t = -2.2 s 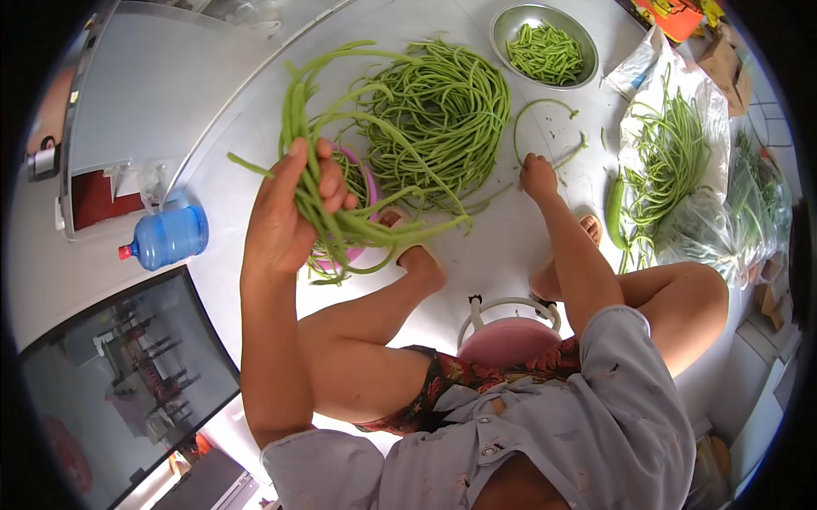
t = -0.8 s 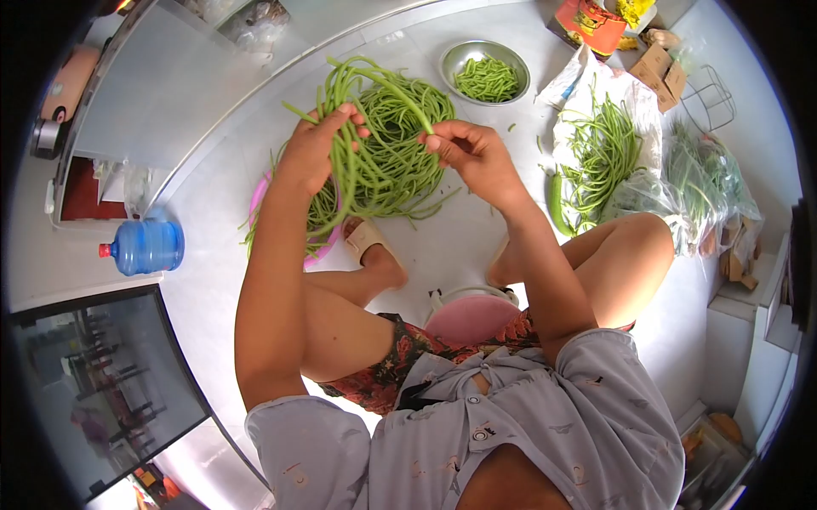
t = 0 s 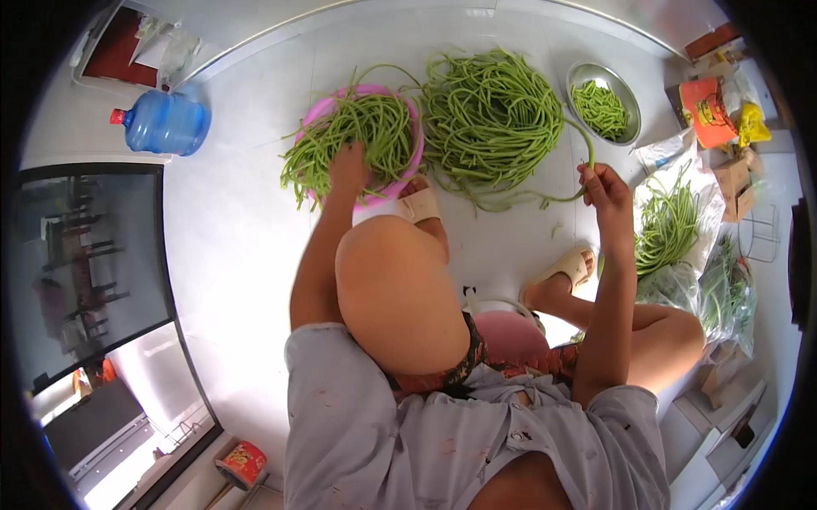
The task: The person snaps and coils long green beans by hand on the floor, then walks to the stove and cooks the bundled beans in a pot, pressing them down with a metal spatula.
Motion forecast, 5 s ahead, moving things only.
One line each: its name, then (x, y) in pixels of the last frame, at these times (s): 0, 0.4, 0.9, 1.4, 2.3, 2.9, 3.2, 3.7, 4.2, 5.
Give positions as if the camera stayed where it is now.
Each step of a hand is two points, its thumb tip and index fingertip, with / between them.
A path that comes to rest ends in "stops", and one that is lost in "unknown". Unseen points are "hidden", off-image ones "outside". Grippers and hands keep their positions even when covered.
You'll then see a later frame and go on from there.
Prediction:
handful of long green beans: (347, 134) (371, 142) hidden hidden hidden hidden hidden hidden hidden hidden
single long green bean: (588, 147) (554, 146) (619, 146) (626, 191) (624, 189) (619, 183) (624, 190) (608, 199) (619, 192) (617, 190)
left hand: (362, 164)/(358, 146) (444, 131)/(443, 132) (652, 190)/(636, 206) (645, 224)/(638, 230) (640, 218)/(634, 224) (644, 192)/(641, 204) (627, 213)/(621, 215) (649, 200)/(653, 209) (625, 217)/(622, 229) (622, 206)/(614, 219)
right hand: (586, 172)/(579, 171) (557, 185)/(556, 180) (654, 216)/(647, 192) (670, 219)/(657, 217) (668, 210)/(654, 202) (659, 208)/(646, 203) (662, 204)/(650, 202) (633, 224)/(620, 216) (653, 207)/(639, 211) (647, 206)/(636, 201)

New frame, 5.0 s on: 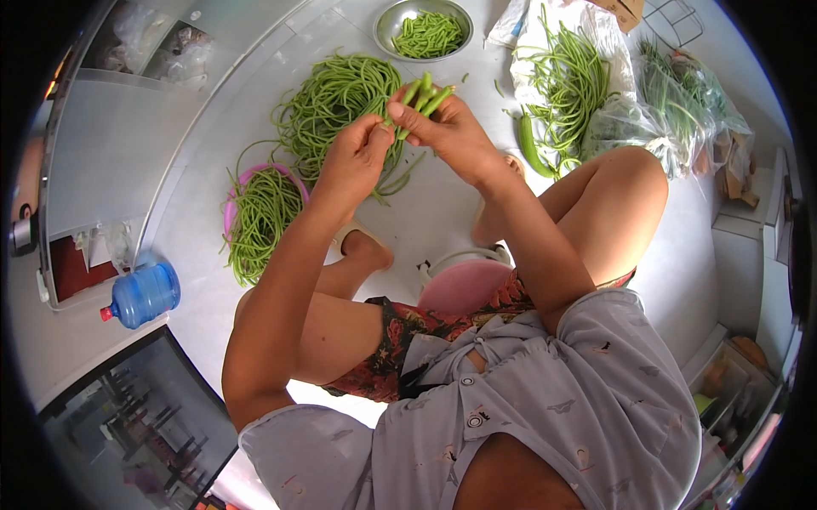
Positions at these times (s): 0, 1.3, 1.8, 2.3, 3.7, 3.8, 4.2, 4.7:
single long green bean: (416, 105) (414, 113) (414, 115) (430, 27) hidden hidden hidden hidden
left hand: (388, 126)/(398, 139) (382, 136)/(383, 152) (377, 134)/(381, 152) (374, 137)/(387, 122) (215, 119)/(223, 102) (214, 121)/(222, 102) (208, 124)/(218, 106) (201, 134)/(211, 112)
right hand: (397, 105)/(392, 110) (390, 114)/(386, 123) (397, 109)/(390, 117) (404, 39)/(411, 44) (399, 196)/(389, 190) (405, 199)/(395, 193) (385, 202)/(374, 194) (372, 214)/(370, 209)

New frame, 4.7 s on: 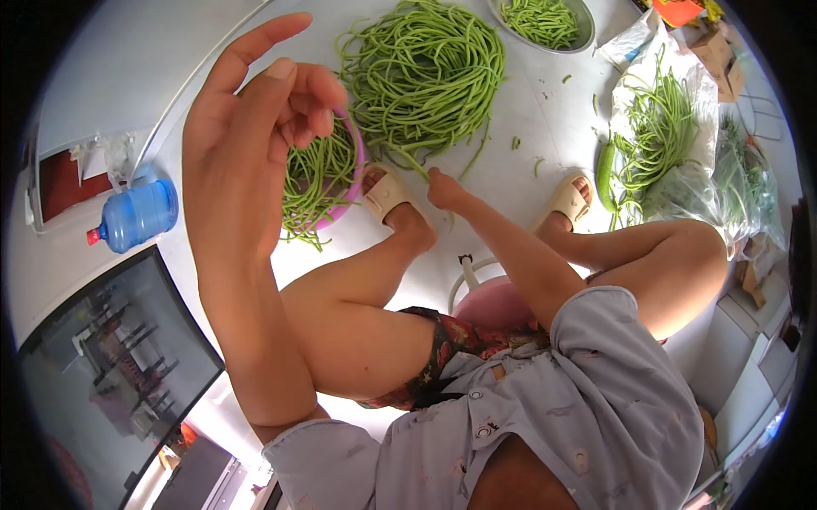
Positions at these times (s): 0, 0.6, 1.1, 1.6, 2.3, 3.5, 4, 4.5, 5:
pair of long green beans: (415, 166) (493, 313) (670, 258) (735, 310) (723, 269) (482, 266) (488, 322) (421, 212) (404, 214)
left hand: (291, 63)/(311, 24) (425, 137)/(408, 156) (479, 112)/(496, 111) (525, 176)/(515, 186) (506, 153)/(498, 164) (436, 88)/(451, 105) (414, 73)/(436, 92) (285, 40)/(327, 15) (245, 57)/(278, 31)
right hand: (429, 191)/(427, 184) (436, 189)/(430, 178) (446, 217)/(432, 195) (615, 140)/(595, 112) (592, 136)/(581, 122) (615, 116)/(608, 109) (438, 215)/(414, 203) (460, 200)/(452, 196) (467, 176)/(462, 181)

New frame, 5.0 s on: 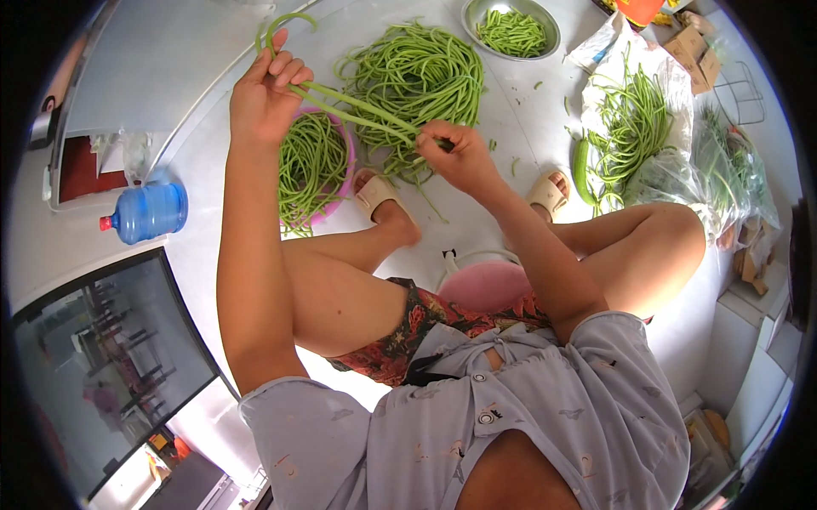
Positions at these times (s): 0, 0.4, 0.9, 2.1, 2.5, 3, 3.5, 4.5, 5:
pair of long green beans: (342, 106) (366, 96) (409, 115) (365, 101) (384, 95) (286, 73) (275, 160) hidden hidden
left hand: (263, 50)/(286, 34) (324, 41)/(346, 34) (392, 58)/(413, 56) (296, 43)/(316, 33) (320, 40)/(339, 30) (279, 27)/(299, 26) (268, 166)/(270, 155) (464, 105)/(429, 77) (434, 94)/(422, 89)
right hand: (423, 140)/(420, 146) (458, 114)/(455, 123) (481, 113)/(475, 119) (424, 138)/(407, 148) (437, 120)/(432, 128) (568, 106)/(569, 107) (516, 117)/(523, 99) (460, 77)/(461, 75) (480, 69)/(479, 70)

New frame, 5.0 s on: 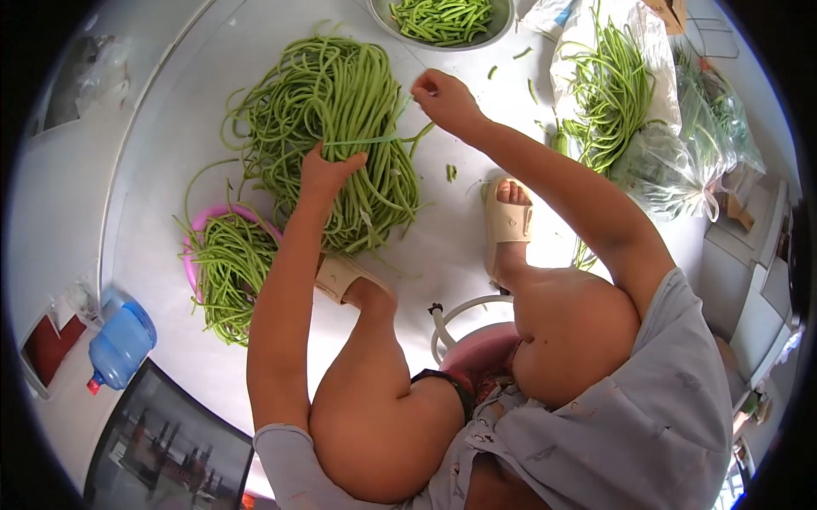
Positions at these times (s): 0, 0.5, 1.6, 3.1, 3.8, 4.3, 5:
large coiled bundle of long beans: (329, 138) (317, 148) (326, 146) (336, 143) stops
green plastic tie strip: (368, 139) (326, 161) (350, 153) (412, 130) (419, 116) (280, 167) (276, 165)
left hand: (364, 155)/(343, 142) (303, 183)/(297, 163) (341, 172)/(308, 147) (395, 146)/(395, 132) (387, 144)/(385, 141) (215, 161)/(201, 164) (361, 166)/(356, 154)
right hand: (418, 92)/(416, 91) (367, 142)/(363, 140) (386, 139)/(386, 129) (426, 113)/(425, 122) (525, 16)/(519, 19) (499, 57)/(521, 43) (403, 140)/(407, 143)

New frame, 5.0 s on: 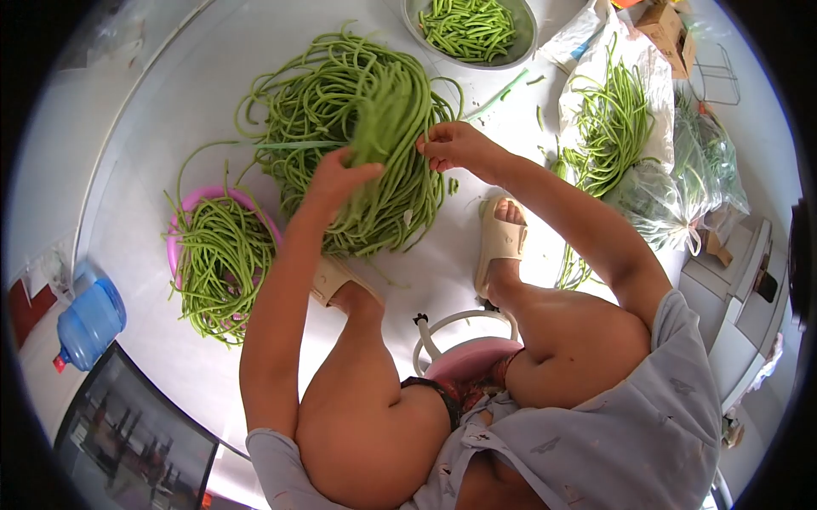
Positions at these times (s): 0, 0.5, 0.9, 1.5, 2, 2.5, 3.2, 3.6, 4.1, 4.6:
left hand: (379, 165)/(372, 153) (290, 172)/(303, 165) (312, 175)/(321, 164) (340, 186)/(346, 165) (358, 179)/(363, 168) (333, 166)/(350, 169) (367, 180)/(369, 172) (359, 177)/(365, 174) (402, 162)/(379, 152) (326, 161)/(333, 157)
right hand: (423, 147)/(424, 150) (443, 131)/(450, 120) (384, 137)/(384, 132) (414, 140)/(410, 134) (402, 144)/(398, 134) (427, 151)/(453, 128) (409, 165)/(407, 158) (472, 79)/(468, 89) (406, 130)/(423, 118) (431, 129)/(430, 130)

